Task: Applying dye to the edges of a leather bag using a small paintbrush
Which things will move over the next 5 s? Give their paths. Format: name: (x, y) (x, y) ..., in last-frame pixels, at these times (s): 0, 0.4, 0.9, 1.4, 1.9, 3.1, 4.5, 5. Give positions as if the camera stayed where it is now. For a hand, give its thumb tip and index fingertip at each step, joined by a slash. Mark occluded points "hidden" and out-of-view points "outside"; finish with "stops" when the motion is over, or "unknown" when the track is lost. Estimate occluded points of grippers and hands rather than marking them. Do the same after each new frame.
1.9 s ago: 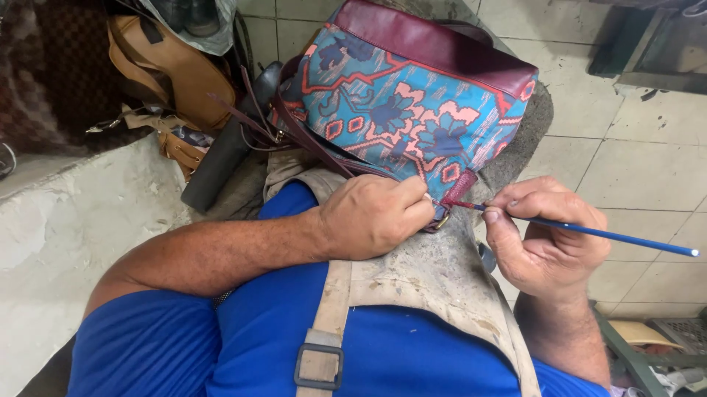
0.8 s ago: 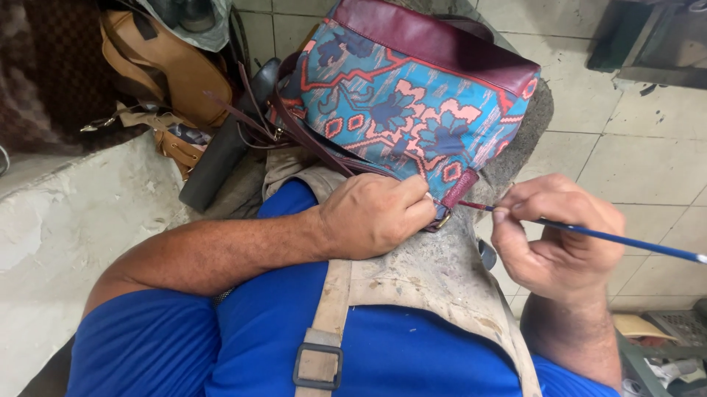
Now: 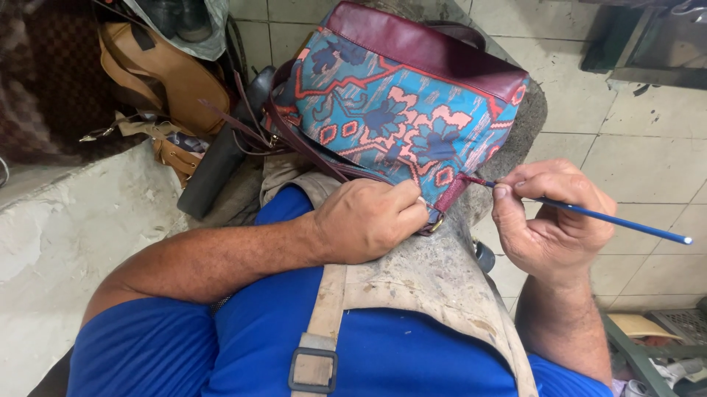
thin blue paintbrush: (574, 208) (572, 212) (587, 218) (586, 222) (583, 214) (574, 231) (582, 207) (586, 223)
right hand: (503, 178)/(523, 195) (501, 179)/(523, 197) (502, 198)/(529, 211) (504, 200)/(530, 212) (503, 188)/(528, 202) (491, 206)/(513, 219) (501, 183)/(520, 198) (502, 203)/(524, 215)

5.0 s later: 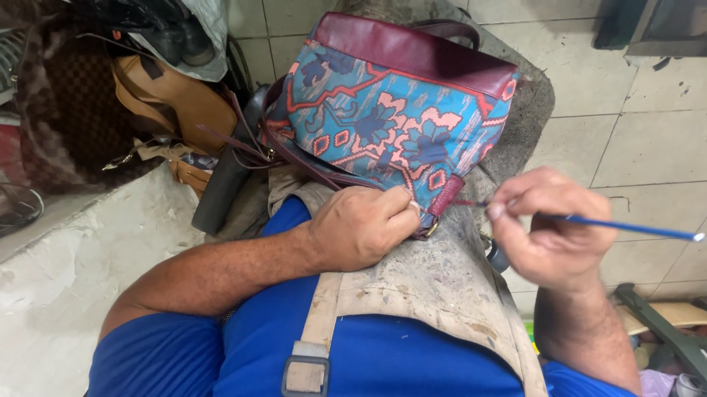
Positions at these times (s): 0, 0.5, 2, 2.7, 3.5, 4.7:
blue floral handbag with burgundy leather trim: (393, 110) (395, 113) (395, 113) (394, 111) (394, 111) (375, 120)
thin blue paintbrush: (579, 219) (583, 208) (566, 242) (557, 239) (581, 230) outside
right hand: (491, 203)/(515, 215) (506, 185)/(526, 200) (483, 223)/(507, 234) (479, 214)/(496, 226) (501, 201)/(516, 217) outside

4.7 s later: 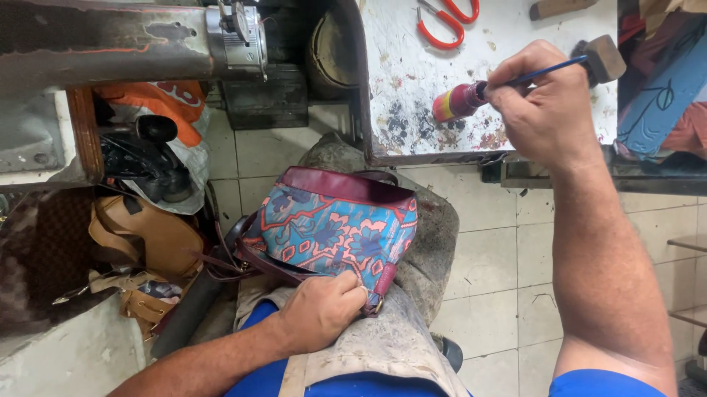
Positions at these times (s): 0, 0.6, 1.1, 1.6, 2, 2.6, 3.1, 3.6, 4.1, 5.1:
blue floral handbag with burgundy leather trim: (331, 232) (332, 235) (349, 224) (354, 222) (354, 224) (353, 224) (352, 225) (353, 224) (355, 226) (346, 228)
thin blue paintbrush: (530, 76) (583, 93) (489, 275) (479, 280) (480, 284) (480, 291) (475, 301) (477, 307) (476, 300) (465, 292)
left hand: (358, 300)/(348, 307) (357, 298)/(343, 300) (361, 292)/(357, 289) (369, 293)/(360, 288) (370, 296)/(357, 293) (367, 300)/(358, 295) (365, 299)/(354, 299) (364, 300)/(353, 300) (366, 302)/(355, 301) (355, 298)/(343, 310)
right hand: (495, 86)/(494, 85) (565, 88)/(581, 82) (462, 280)/(475, 272) (444, 277)/(453, 276) (440, 277)/(450, 279) (435, 286)/(447, 293) (432, 299)/(446, 306) (435, 303)/(448, 309) (432, 292)/(444, 299) (421, 290)/(436, 295)

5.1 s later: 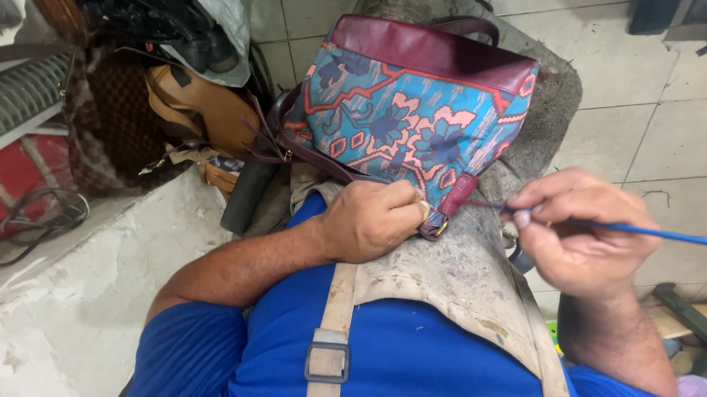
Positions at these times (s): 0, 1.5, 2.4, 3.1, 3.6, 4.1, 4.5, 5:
blue floral handbag with burgundy leather trim: (411, 112) (400, 115) (418, 107) (512, 154) (501, 134) (501, 142) (512, 162) (515, 164)
thin blue paintbrush: (590, 223) (566, 222) (666, 206) hidden hidden outside (670, 212) (673, 218)
left hand: (415, 209)/(399, 223) (413, 213)/(402, 221) (408, 200)/(413, 196) (397, 203)/(388, 182) (378, 178)/(378, 133) (396, 174)/(397, 138) (410, 195)/(423, 147) (405, 193)/(423, 149)
right hand: (514, 210)/(535, 221) (494, 211)/(519, 223) (638, 206)/(673, 216) unknown

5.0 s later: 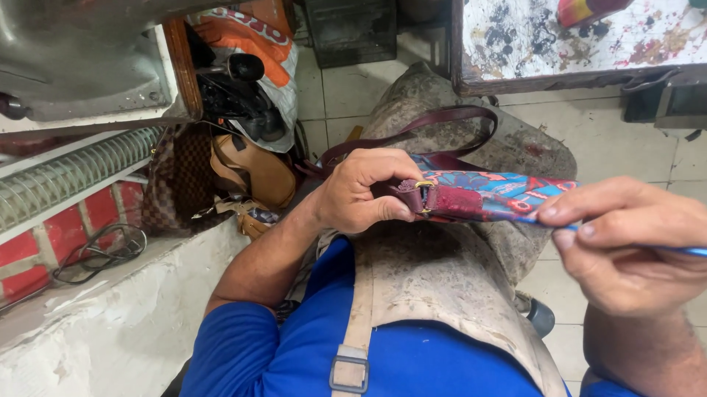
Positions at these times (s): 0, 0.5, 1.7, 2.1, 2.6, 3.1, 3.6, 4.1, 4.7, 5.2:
blue floral handbag with burgundy leather trim: (486, 194) (490, 194) (473, 193) (475, 193) (485, 198) (496, 196) (495, 196) (480, 198) (455, 203) (450, 202)
thin blue paintbrush: (597, 232) (608, 243) (586, 235) (586, 239) (598, 233) (606, 249) (615, 240) (611, 253) (582, 265) (575, 268)
left hand: (411, 211)/(425, 186) (409, 215)/(422, 190) (412, 220)/(425, 194) (412, 212)/(425, 191) (422, 209)/(432, 190) (419, 203)/(430, 185) (419, 209)/(426, 190) (411, 219)/(424, 200) (395, 244)/(414, 227) (392, 247)/(411, 229)
right hand: (562, 229)/(583, 237) (579, 241)/(604, 251) (543, 235)/(568, 244) (540, 240)/(567, 250) (560, 234)/(582, 236) (572, 250)/(594, 261) (589, 235)/(615, 248) (575, 254)/(598, 267) (562, 273)/(582, 281) (559, 273)/(584, 291)

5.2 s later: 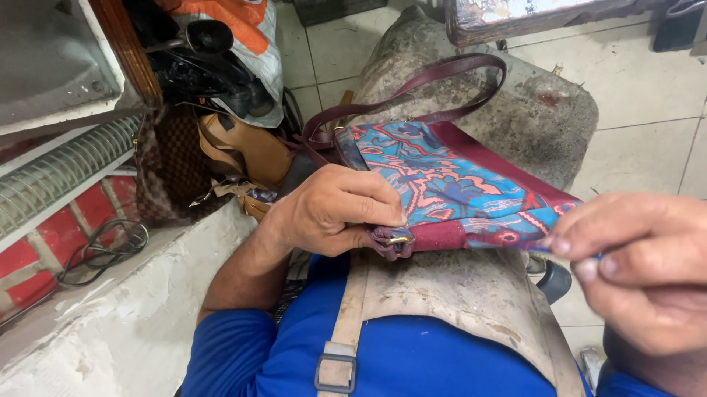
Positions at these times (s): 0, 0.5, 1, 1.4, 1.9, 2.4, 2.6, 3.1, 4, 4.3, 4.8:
blue floral handbag with burgundy leather trim: (447, 187) (474, 207) (500, 264) (502, 235) (496, 227) (491, 225) (491, 227) (492, 228) (494, 235) (485, 227) (492, 227)
thin blue paintbrush: (601, 257) (695, 263) outside outside outside outside outside outside outside outside outside
left hand: (383, 245)/(404, 222) (365, 198)/(385, 172) (579, 173)/(547, 174) (670, 157)/(584, 162) (656, 170)/(577, 175) (649, 172)/(569, 166) (649, 172)/(566, 165) (644, 176)/(567, 171) (643, 176)/(566, 176) (634, 170)/(555, 162) (633, 186)/(659, 162)
right hand: (580, 263)/(612, 284) outside outside outside outside outside outside outside outside outside outside

